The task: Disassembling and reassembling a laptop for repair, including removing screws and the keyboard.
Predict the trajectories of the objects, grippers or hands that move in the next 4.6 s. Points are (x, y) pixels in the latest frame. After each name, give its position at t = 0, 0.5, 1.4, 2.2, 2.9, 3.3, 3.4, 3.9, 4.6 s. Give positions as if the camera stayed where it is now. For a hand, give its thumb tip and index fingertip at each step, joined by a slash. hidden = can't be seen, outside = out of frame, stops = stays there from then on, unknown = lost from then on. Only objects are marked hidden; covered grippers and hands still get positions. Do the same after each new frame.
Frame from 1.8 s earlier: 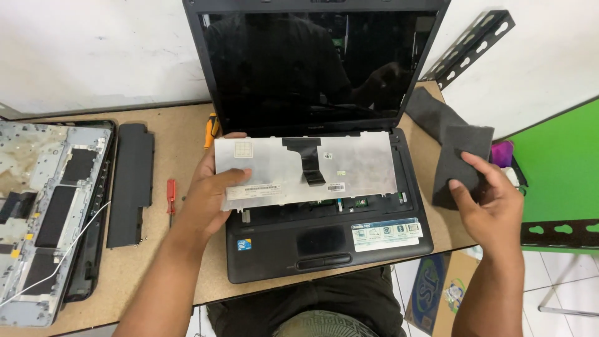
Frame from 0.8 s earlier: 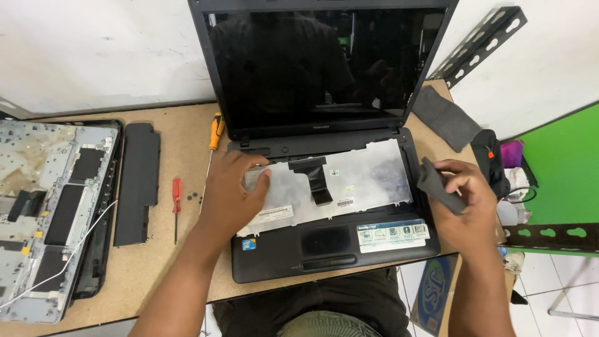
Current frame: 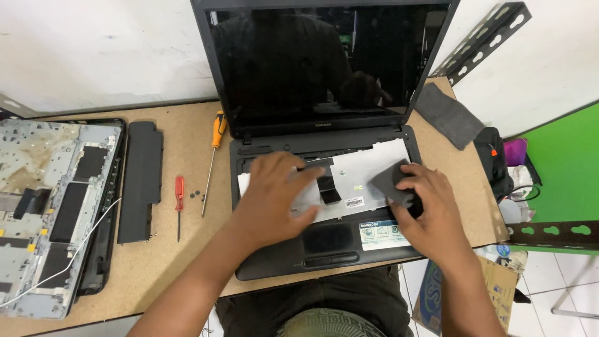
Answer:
dark grey folded wiping pad: (393, 185) (349, 196) (375, 166) (347, 191) (345, 199) (350, 197) (323, 211) (364, 189) (361, 179)
left hand: (315, 206)/(318, 173) (316, 167)/(309, 172) (314, 165)/(309, 171) (315, 168)/(307, 173) stops
right hand: (394, 200)/(399, 191) (345, 223)/(348, 207) (368, 178)/(366, 173) (349, 194)/(342, 189) (347, 201)/(344, 198) (347, 201)/(343, 198) (327, 213)/(324, 211) (363, 197)/(358, 192) (361, 184)/(355, 181)

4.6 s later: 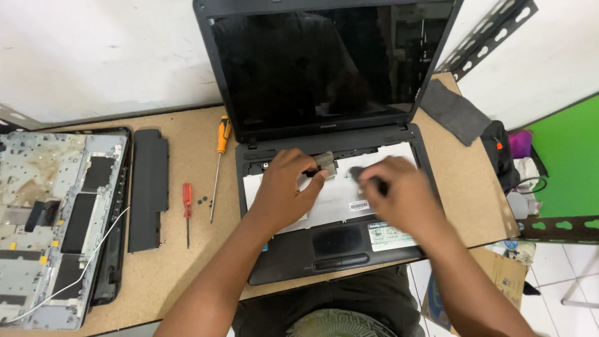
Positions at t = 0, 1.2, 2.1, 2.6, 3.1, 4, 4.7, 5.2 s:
dark grey folded wiping pad: (367, 180) (368, 191) (368, 203) (361, 207) (371, 193) (384, 181) (379, 180) (376, 182)
left hand: (322, 173)/(316, 176) (329, 180)/(327, 175) (325, 177)/(321, 178) (325, 179)/(321, 181) (331, 188)/(324, 188) (331, 193)/(321, 191) (334, 194)/(320, 187) (330, 193)/(326, 178)
right hand: (368, 185)/(361, 181) (369, 199)/(363, 196) (371, 209)/(361, 205) (364, 208)/(358, 204) (372, 197)/(368, 192) (383, 191)/(383, 187) (379, 188)/(379, 184) (375, 189)/(376, 184)

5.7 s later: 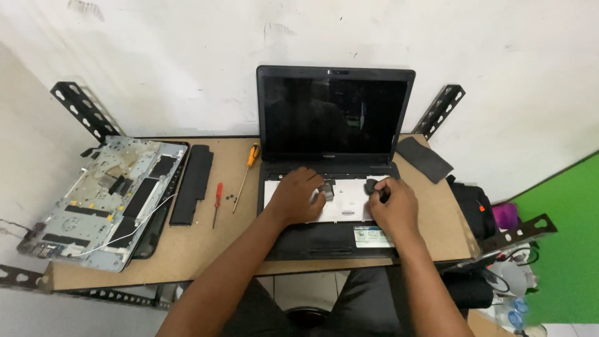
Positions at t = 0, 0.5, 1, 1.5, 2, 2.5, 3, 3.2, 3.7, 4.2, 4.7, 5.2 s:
dark grey folded wiping pad: (376, 189) (358, 199) (371, 193) (361, 205) (346, 203) (346, 223) (365, 214) (360, 223) (335, 223) (348, 219) (331, 210) (301, 207)
left hand: (323, 197)/(319, 192) (323, 196)/(319, 193) (323, 196)/(319, 194) (324, 196)/(318, 195) (325, 198)/(319, 196) (325, 211)/(321, 199) (326, 211)/(322, 199) (326, 213)/(321, 200) (321, 218)/(323, 200) (338, 230)/(339, 215) (332, 222)/(331, 217) (294, 217)/(295, 214)
right hand: (374, 199)/(376, 195) (359, 205)/(356, 191) (371, 201)/(370, 186) (363, 207)/(356, 199) (354, 205)/(350, 198) (353, 223)/(347, 217) (364, 217)/(360, 210) (362, 224)/(355, 218) (338, 223)/(333, 214) (346, 225)/(348, 205) (358, 216)/(359, 204) (362, 212)/(364, 201)

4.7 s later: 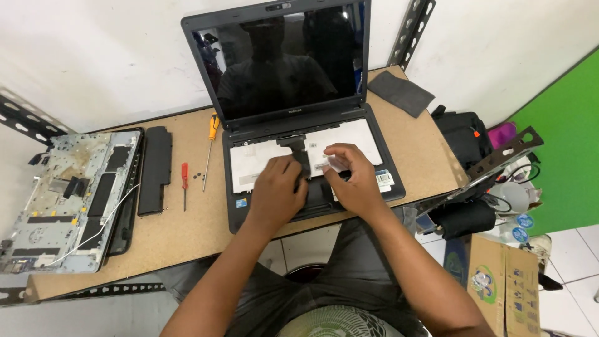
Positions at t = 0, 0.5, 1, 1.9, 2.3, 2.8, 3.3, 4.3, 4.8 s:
dark grey folded wiping pad: (299, 165) (271, 167) (282, 166) (243, 161) (259, 158) (267, 185) (275, 163) (262, 173) (249, 176)
left hand: (303, 178)/(302, 172) (265, 180)/(266, 177) (286, 183)/(282, 177) (251, 177)/(250, 168) (276, 178)/(264, 162) (272, 200)/(270, 190) (274, 180)/(281, 167) (265, 188)/(267, 177) (253, 192)/(252, 180)

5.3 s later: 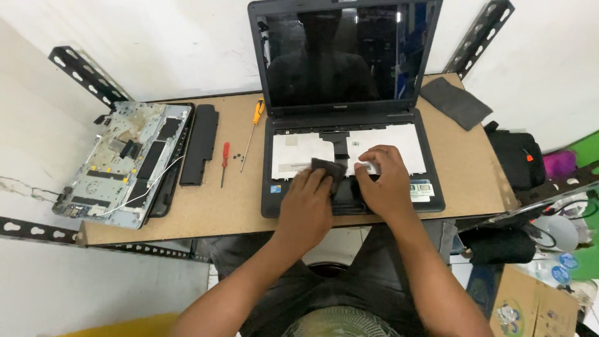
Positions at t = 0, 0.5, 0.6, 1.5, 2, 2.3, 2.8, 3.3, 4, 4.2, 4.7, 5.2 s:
dark grey folded wiping pad: (327, 174) (315, 174) (339, 178) (358, 190) (390, 188) (394, 200) (342, 194) (406, 203) (381, 200) (307, 211) (376, 199) (372, 192)
left hand: (324, 198)/(330, 179) (322, 197)/(324, 183) (346, 203)/(349, 190) (364, 220)/(368, 200) (385, 241)/(394, 208) (342, 224)/(349, 198) (328, 211)/(332, 191) (342, 208)/(338, 192) (308, 191)/(309, 178) (288, 190)/(292, 180) (289, 199)/(293, 194) (332, 217)/(335, 211)
right hand: (359, 164)/(360, 161) (359, 163)/(361, 159) (359, 162)/(362, 159) (388, 157)/(387, 153) (394, 203)/(385, 188) (386, 208)/(391, 190) (339, 198)/(340, 195) (405, 202)/(405, 198) (371, 202)/(371, 199) (304, 216)/(305, 212) (372, 199)/(375, 196) (370, 199)/(368, 197)

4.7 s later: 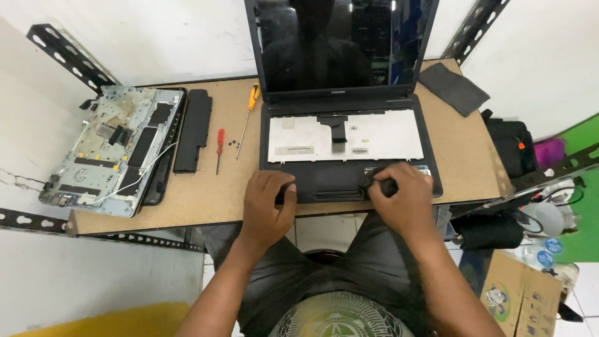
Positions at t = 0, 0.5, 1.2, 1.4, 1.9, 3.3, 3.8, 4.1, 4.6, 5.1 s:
dark grey folded wiping pad: (378, 184) (374, 178) (373, 176) (371, 179) (371, 177) (365, 175) (377, 142) (344, 141) (386, 107) (361, 102)
left hand: (292, 184)/(296, 179) (334, 202)/(337, 196) (331, 199)/(337, 197) (328, 200)/(335, 198) (331, 200)/(333, 199) (334, 186)/(324, 149) (333, 171)/(322, 145) (332, 171)/(318, 144) (333, 154)/(327, 128) (343, 129)/(334, 127)
right hand: (373, 185)/(377, 182) (372, 184)/(370, 182) (357, 191)/(371, 186) (354, 192)/(369, 187) (350, 193)/(368, 186) (348, 187)/(360, 158) (360, 150)/(366, 135) (348, 150)/(346, 126) (383, 111)/(393, 94) (368, 100)/(369, 87)

